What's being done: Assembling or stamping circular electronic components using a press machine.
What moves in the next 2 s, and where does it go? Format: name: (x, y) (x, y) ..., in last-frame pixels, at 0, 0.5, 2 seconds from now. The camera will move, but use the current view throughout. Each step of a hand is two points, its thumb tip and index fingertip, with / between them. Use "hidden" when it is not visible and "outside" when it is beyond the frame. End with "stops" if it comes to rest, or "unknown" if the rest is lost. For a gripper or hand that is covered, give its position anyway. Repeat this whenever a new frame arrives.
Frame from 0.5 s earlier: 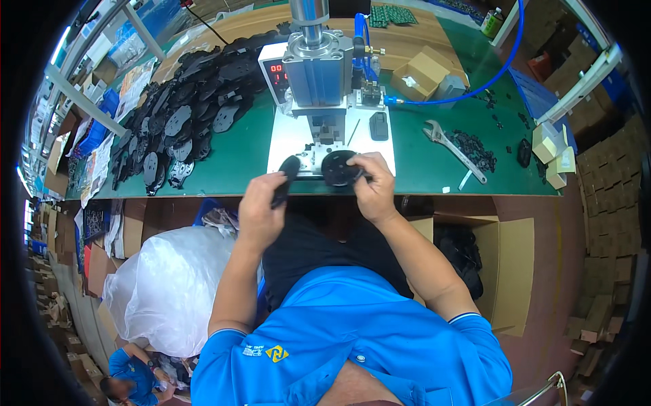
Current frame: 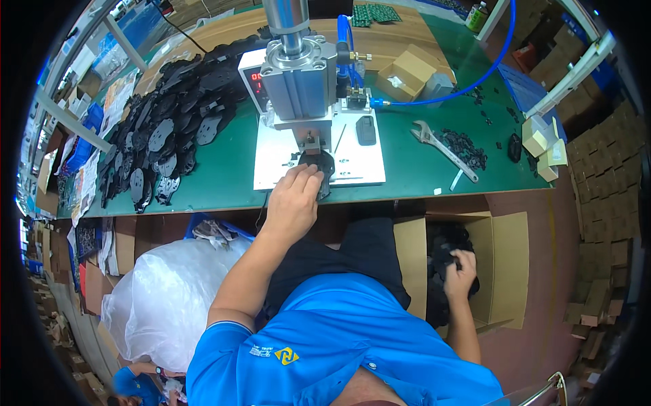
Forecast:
left hand: (315, 189)/(321, 173) (314, 194)/(323, 176) (216, 140)/(212, 129)
right hand: (452, 265)/(451, 254) (408, 234)/(405, 214) (335, 185)/(328, 173)

